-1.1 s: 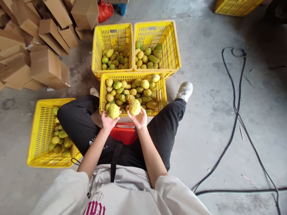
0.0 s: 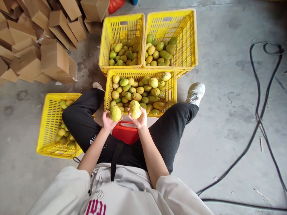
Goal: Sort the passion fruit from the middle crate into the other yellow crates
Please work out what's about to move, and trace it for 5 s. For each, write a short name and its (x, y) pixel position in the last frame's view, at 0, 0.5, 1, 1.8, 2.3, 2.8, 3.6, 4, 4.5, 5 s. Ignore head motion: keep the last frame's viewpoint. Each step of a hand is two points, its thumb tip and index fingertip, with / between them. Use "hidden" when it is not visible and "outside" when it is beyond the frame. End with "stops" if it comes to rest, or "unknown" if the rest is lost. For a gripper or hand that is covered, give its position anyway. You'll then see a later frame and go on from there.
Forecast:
yellow ridged passion fruit: (115, 113) (116, 113) (116, 112) (117, 112) (125, 105) (126, 110) (128, 112) (128, 112) (123, 111) (124, 111)
large yellow passion fruit: (135, 109) (135, 110) (134, 109) (135, 109) (153, 106) (147, 108) (149, 107) (151, 109) (154, 107) (148, 106)
left hand: (109, 110)/(116, 106) (111, 110)/(117, 105) (112, 108)/(119, 105) (114, 108)/(119, 107) (116, 100)/(129, 97) (119, 108)/(125, 102) (122, 109)/(126, 103) (122, 109)/(128, 104) (117, 106)/(124, 102) (119, 108)/(125, 102)
right hand: (139, 106)/(133, 104) (139, 107)/(135, 103) (141, 107)/(136, 101) (142, 105)/(136, 101) (161, 102)/(145, 99) (155, 107)/(149, 99) (155, 108)/(153, 97) (158, 105)/(152, 98) (160, 105)/(156, 97) (156, 108)/(152, 98)

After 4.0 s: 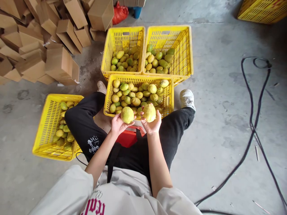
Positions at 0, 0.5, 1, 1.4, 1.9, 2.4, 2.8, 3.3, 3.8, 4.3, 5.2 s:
large yellow passion fruit: (149, 113) (152, 111) (147, 110) (149, 113) (147, 110) (153, 115) (155, 113) (153, 114) (156, 115) (152, 111) (152, 111)
right hand: (156, 109)/(151, 103) (158, 109)/(154, 102) (154, 112)/(151, 102) (157, 111)/(150, 105) (155, 112)/(153, 103) (160, 110)/(154, 105) (164, 112)/(155, 103) (162, 109)/(153, 105) (165, 111)/(155, 105) (160, 110)/(153, 105) (160, 109)/(155, 104)

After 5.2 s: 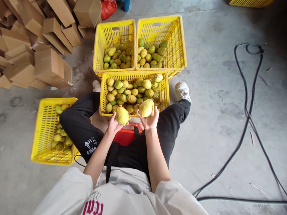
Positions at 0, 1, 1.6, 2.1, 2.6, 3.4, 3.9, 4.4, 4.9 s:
large yellow passion fruit: (146, 108) (141, 108) (145, 111) (154, 115) (148, 113) (150, 112) (145, 113) (143, 112) (142, 116)
left hand: (116, 110)/(121, 105) (116, 110)/(123, 106) (117, 109)/(126, 108) (120, 110)/(126, 107) (116, 110)/(121, 110) (115, 109)/(121, 108) stops
right hand: (154, 105)/(149, 101) (148, 109)/(145, 101) (152, 107)/(146, 103) (159, 114)/(155, 108) (153, 110)/(149, 108) (156, 108)/(150, 107) (149, 109)/(145, 108) (148, 111)/(145, 107) (147, 112)/(142, 110)

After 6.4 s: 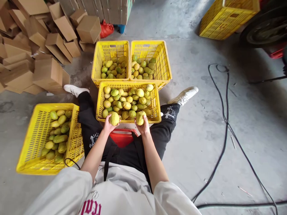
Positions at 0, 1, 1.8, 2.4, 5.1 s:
left hand: (112, 114)/(117, 114) (109, 113)/(116, 112) (110, 113)/(117, 112) (116, 114)/(120, 113) (131, 140)/(127, 135)

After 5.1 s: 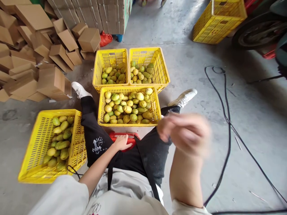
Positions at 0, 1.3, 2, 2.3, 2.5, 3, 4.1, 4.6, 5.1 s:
red plastic stool: (125, 141) (127, 145) (129, 149) (127, 147) stops
green bumpy passion fruit: hidden hidden hidden hidden hidden (135, 120) (137, 112) (142, 109) (144, 117)
left hand: (133, 144)/(129, 139) (135, 143)/(132, 140) (137, 161)/(137, 158) unknown

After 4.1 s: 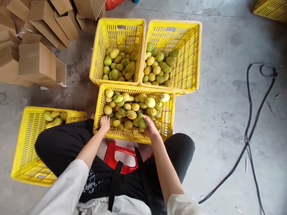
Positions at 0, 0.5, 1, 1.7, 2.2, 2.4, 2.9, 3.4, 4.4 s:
light green pear-shaped passion fruit: hidden hidden (123, 148) (113, 148) (113, 147) (113, 145) (112, 147) (109, 145) (112, 148)
green bumpy passion fruit: (142, 122) (149, 128) (152, 151) (137, 152) (137, 153) (137, 151) (137, 149) (142, 153) (132, 155)
left hand: (111, 123)/(111, 119) (115, 128)/(115, 118) (120, 140)/(129, 130) (107, 143)/(116, 140) (108, 143)/(116, 138) (107, 142)/(117, 136) (107, 143)/(117, 139) (105, 139)/(113, 136) (107, 142)/(118, 141)
right hand: (144, 117)/(142, 117) (156, 124)/(148, 121) (163, 150)/(151, 138) (143, 150)/(137, 143) (141, 148)/(135, 141) (144, 150)/(136, 141) (142, 148)/(134, 143) (149, 154)/(137, 139) (139, 157)/(131, 144)

